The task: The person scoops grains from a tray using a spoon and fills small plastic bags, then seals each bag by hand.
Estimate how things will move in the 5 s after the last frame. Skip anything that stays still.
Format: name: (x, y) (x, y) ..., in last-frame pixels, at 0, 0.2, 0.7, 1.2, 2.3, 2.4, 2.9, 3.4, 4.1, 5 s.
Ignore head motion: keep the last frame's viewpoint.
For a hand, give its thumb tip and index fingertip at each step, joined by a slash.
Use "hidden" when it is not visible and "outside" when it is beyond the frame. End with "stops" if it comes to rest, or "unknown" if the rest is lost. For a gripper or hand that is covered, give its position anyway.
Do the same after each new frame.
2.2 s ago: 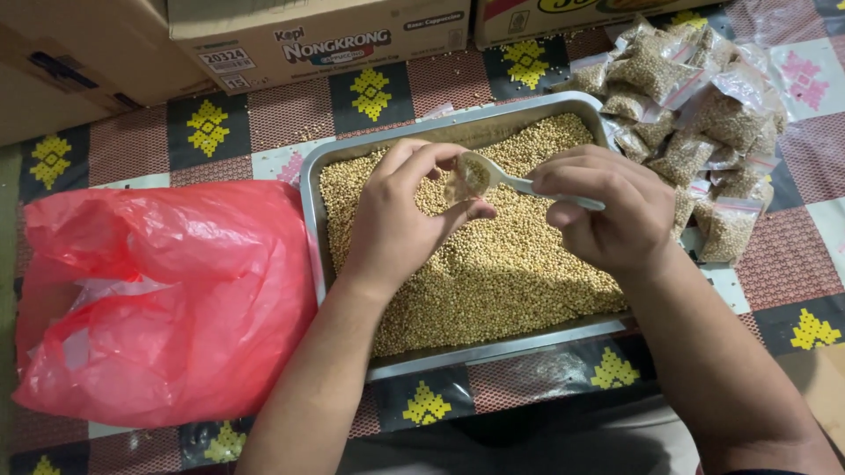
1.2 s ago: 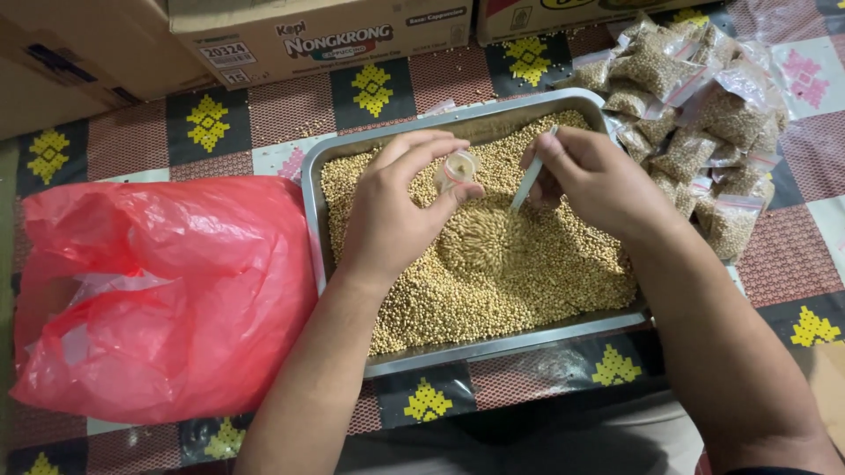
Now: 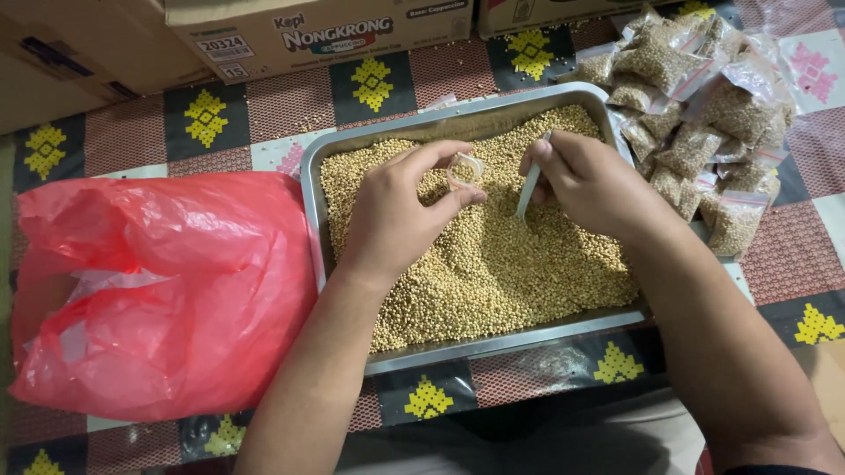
white plastic spoon: (527, 191) (531, 184) (546, 146) (513, 156) (489, 171) stops
small clear zip bag: (463, 173) (464, 176) (475, 181) (468, 161) (491, 176) (489, 175) (487, 170) (493, 188) (504, 189) (501, 192)
left hand: (489, 197)/(471, 147) (486, 200)/(474, 145) (500, 211)/(483, 146) (480, 175)/(471, 129) (482, 180)/(481, 151) (468, 174)/(473, 156) (482, 181)/(481, 159) (488, 188)/(482, 179) (496, 200)/(494, 185) (512, 218)/(503, 192)
right hand: (535, 145)/(530, 172) (559, 121)/(540, 156) (621, 117)/(595, 116) (522, 157)/(522, 147) (524, 154)/(530, 151) (522, 158)/(527, 154) (516, 162)/(522, 160) (509, 181)/(517, 176) (509, 187)/(513, 180) (512, 181)/(515, 169)

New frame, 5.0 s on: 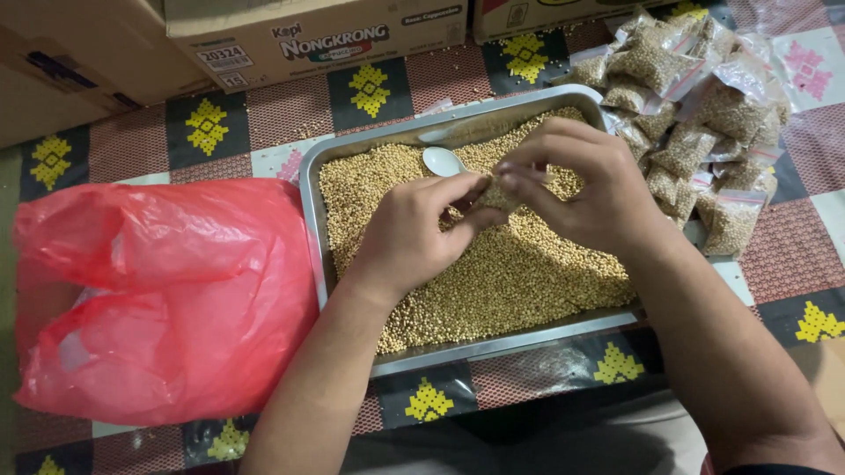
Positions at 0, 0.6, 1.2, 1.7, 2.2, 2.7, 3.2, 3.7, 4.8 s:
white plastic spoon: (459, 172) (459, 172) (459, 172) (459, 172) (481, 181) (485, 184) (487, 184) (495, 171) (569, 145)
small clear zip bag: (496, 194) (522, 184) (725, 214) (720, 210) (713, 205) stops
small clear zip bag: hidden hidden hidden hidden hidden hidden (95, 271) outside (498, 165)
left hand: (507, 219)/(497, 194) (502, 209)/(492, 172) (468, 156)/(463, 135) (441, 130)/(433, 102) (21, 323)/(82, 314) (208, 261)/(184, 256) (134, 281)/(99, 279) (16, 355)/outside (503, 186)/(494, 165)
right hand: (506, 183)/(508, 171) (541, 156)/(539, 145) (734, 180)/(727, 173) (571, 204)/(572, 183) (518, 198)/(513, 180) (519, 197)/(516, 184) (523, 197)/(516, 182) (524, 166)/(526, 158) (525, 167)/(527, 157)

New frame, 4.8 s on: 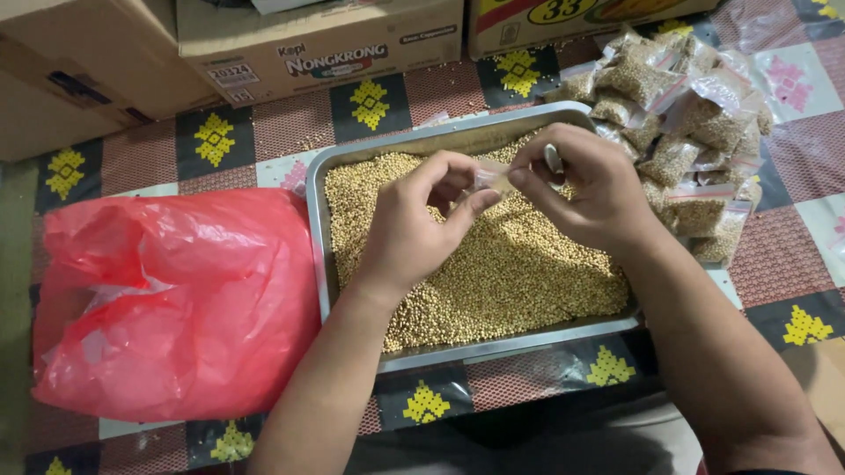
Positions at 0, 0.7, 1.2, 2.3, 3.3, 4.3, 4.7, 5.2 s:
white plastic spoon: (552, 158) (562, 156) (553, 164) (541, 187) (545, 172) (529, 191) (531, 199) (521, 205)
small clear zip bag: (490, 177) (486, 173) (475, 178) (486, 184) (475, 207) (474, 189) (475, 186) (469, 183)
left hand: (494, 196)/(485, 176) (454, 181)/(452, 161) (449, 171)/(442, 154) (477, 195)/(469, 185) (482, 195)/(476, 186) (461, 179)/(467, 160) (496, 213)/(483, 158) (486, 212)/(478, 153)
right hand: (516, 178)/(517, 169) (522, 170)/(525, 164) (517, 184)/(522, 179) (501, 212)/(504, 192) (494, 209)/(514, 175) (501, 209)/(500, 192) (501, 214)/(502, 195) (500, 215)/(486, 192)

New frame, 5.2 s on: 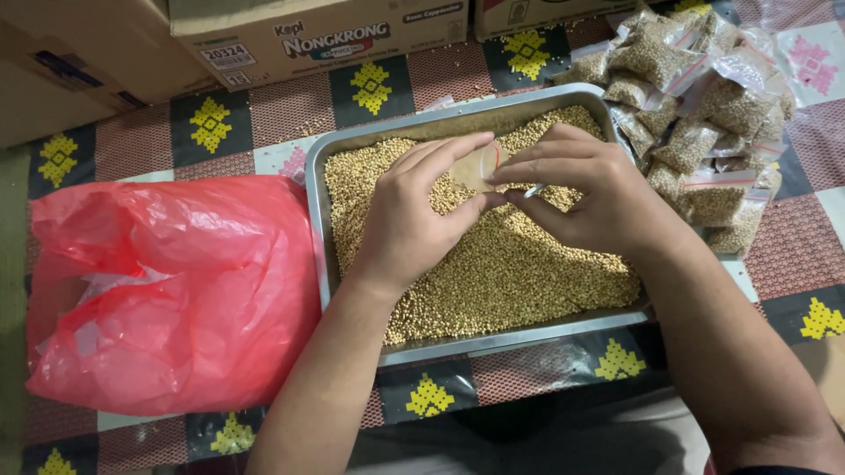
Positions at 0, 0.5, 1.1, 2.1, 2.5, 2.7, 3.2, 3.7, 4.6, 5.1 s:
white plastic spoon: (533, 190) (579, 139) (567, 148) (575, 143) (560, 147) (571, 138) (523, 189) (568, 137) (519, 192) (569, 128)
small clear zip bag: (477, 168) (468, 158) (466, 152) (477, 184) (475, 189) (478, 183) (469, 162) (475, 176) (470, 162) (473, 180)
left hand: (494, 199)/(487, 135) (487, 174)/(471, 141) (486, 170)/(457, 116) (496, 203)/(486, 138) (511, 210)/(492, 139) (508, 202)/(488, 137) (487, 174)/(461, 115) (481, 191)/(476, 126) (486, 171)/(461, 114) (479, 198)/(473, 132)
right hand: (508, 202)/(495, 178) (586, 115)/(567, 124) (587, 102)/(573, 131) (613, 84)/(588, 119) (620, 104)/(592, 123) (629, 116)/(599, 122) (528, 160)/(525, 187) (614, 83)/(590, 113) (524, 164)/(526, 191) (618, 82)/(592, 103)

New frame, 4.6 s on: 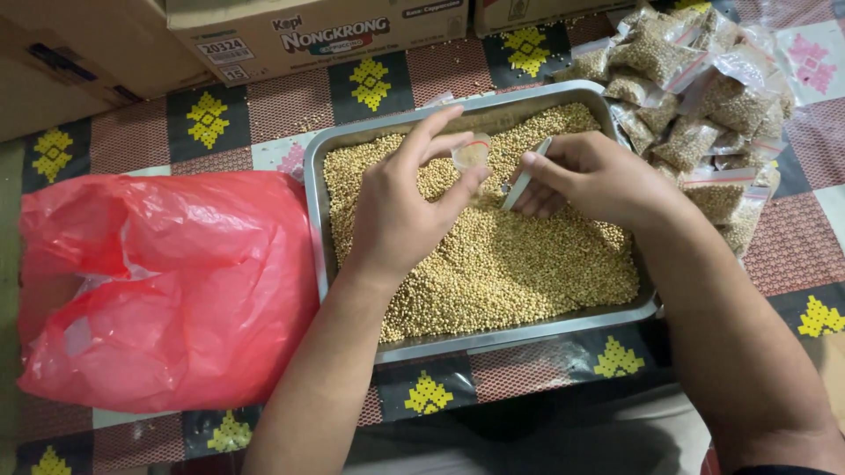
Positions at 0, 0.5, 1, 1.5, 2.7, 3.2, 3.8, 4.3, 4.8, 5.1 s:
white plastic spoon: (519, 187) (570, 122) (553, 114) (509, 186) stops
small clear zip bag: (470, 156) (473, 174) (472, 159) (485, 169) (497, 167) (496, 172) (494, 174) (498, 183) (500, 193) (499, 194)
left hand: (485, 166)/(461, 107) (478, 193)/(473, 126) (486, 173)/(462, 105) (481, 171)/(476, 105) (481, 166)/(478, 155) (479, 165)/(476, 156) (484, 170)/(478, 161) (493, 179)/(486, 171) (497, 195)/(501, 163) (487, 186)/(494, 152)
right hand: (524, 159)/(525, 187) (620, 75)/(592, 97) (581, 98)/(571, 103) (512, 173)/(508, 141) (529, 161)/(541, 163) (526, 157)/(535, 154) (524, 162)/(533, 160) (514, 176)/(519, 172) (519, 183)/(520, 177) (512, 187)/(517, 178)

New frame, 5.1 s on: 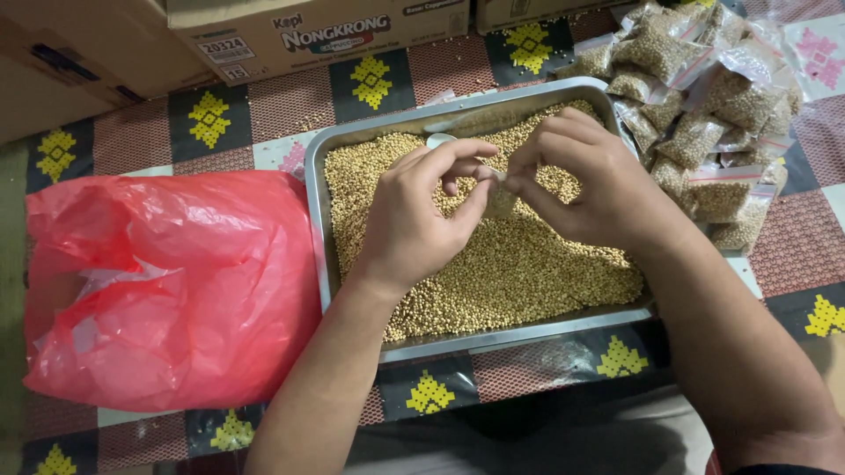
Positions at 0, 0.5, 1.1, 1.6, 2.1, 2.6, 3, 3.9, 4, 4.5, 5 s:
white plastic spoon: (469, 158) (469, 158) (469, 158) (469, 158) (469, 158) (469, 158) (469, 158) (544, 158) (563, 141) (597, 138) (604, 133)
small clear zip bag: (499, 193) (506, 195) (499, 180) (502, 182) (540, 147) (705, 123) stops
small clear zip bag: hidden hidden hidden hidden hidden hidden hidden hidden hidden (110, 272) (12, 302)
left hand: (487, 185)/(493, 151) (500, 197)/(502, 159) (483, 183)/(479, 152) (486, 180)/(483, 144) (482, 162)/(471, 118) (483, 162)/(473, 120) (465, 145)/(448, 96) (216, 267)/(183, 235) (219, 265)/(189, 237) (135, 275)/(116, 273) (25, 311)/outside
right hand: (512, 185)/(517, 177) (522, 183)/(518, 182) (526, 173)/(514, 167) (535, 165)/(537, 161) (578, 127)/(579, 131) (745, 86)/(736, 89) (556, 171)/(557, 156) (534, 147)/(547, 140) (550, 131)/(564, 126) (560, 128)/(571, 97) (569, 122)/(573, 112)

